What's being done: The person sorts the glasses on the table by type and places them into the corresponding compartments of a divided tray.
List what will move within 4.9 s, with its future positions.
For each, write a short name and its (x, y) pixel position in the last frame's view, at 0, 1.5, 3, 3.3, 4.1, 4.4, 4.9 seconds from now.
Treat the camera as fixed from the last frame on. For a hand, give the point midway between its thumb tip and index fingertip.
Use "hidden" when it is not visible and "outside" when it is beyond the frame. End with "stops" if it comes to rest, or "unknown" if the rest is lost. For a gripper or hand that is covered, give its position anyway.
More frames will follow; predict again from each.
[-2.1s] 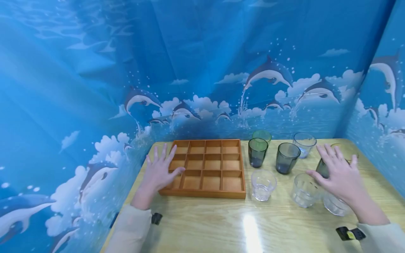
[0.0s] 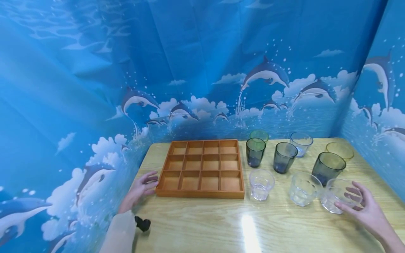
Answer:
clear glass tumbler: (339, 196) (341, 179) (278, 156) (265, 157) (239, 155) (231, 152) (217, 147)
right hand: (346, 191) (344, 176) (281, 154) (267, 155) (240, 153) (231, 150) (218, 145)

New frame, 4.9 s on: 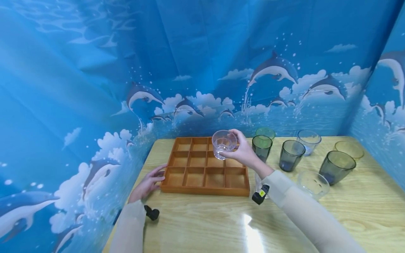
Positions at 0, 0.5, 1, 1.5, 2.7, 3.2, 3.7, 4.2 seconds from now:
clear glass tumbler: (223, 145) (214, 141) (208, 138) (203, 136) (199, 140) stops
right hand: (224, 142) (215, 137) (208, 134) (203, 132) (200, 137) (201, 139) (205, 135) (209, 135)

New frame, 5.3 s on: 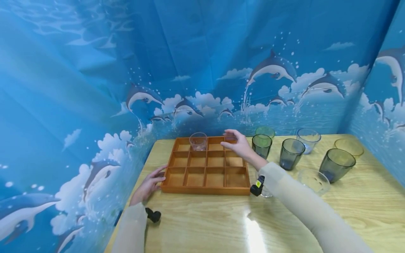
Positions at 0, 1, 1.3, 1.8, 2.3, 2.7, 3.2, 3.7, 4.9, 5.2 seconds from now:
right hand: (223, 137) (253, 149) (265, 152) (295, 151) (323, 156) (331, 169) (323, 178) (318, 182) (315, 183) (315, 183)

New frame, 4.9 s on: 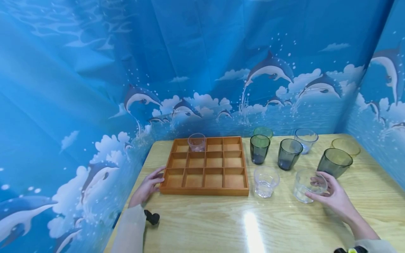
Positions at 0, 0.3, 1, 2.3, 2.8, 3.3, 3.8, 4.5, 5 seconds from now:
clear faceted glass tumbler: (309, 186) (309, 186) (308, 174) (278, 148) (259, 144) (241, 142) (228, 139) (220, 135) (218, 134)
right hand: (313, 183) (313, 183) (312, 171) (282, 145) (263, 141) (245, 138) (231, 133) (220, 129) (218, 128)

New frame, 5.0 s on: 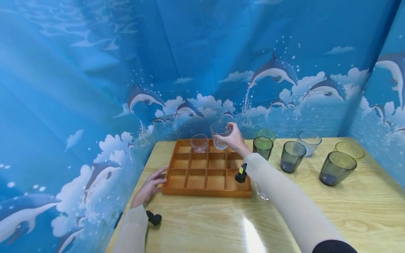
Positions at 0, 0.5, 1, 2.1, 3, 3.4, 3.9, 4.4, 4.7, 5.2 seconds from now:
right hand: (221, 129) (219, 132) (219, 135) (220, 138) (219, 136) (218, 138) (224, 143) (235, 145) (242, 147) (254, 149)

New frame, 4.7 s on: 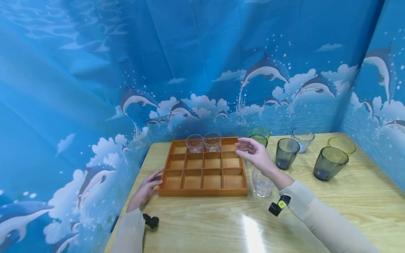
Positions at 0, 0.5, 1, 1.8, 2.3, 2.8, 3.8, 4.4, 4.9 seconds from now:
clear glass tumbler: (262, 183) (262, 183) (262, 183) (262, 183) (262, 183) (262, 181) (263, 181) (264, 180) (261, 175)
right hand: (237, 145) (248, 147) (259, 150) (271, 160) (270, 168) (268, 173) (265, 177) (266, 176) (263, 173)

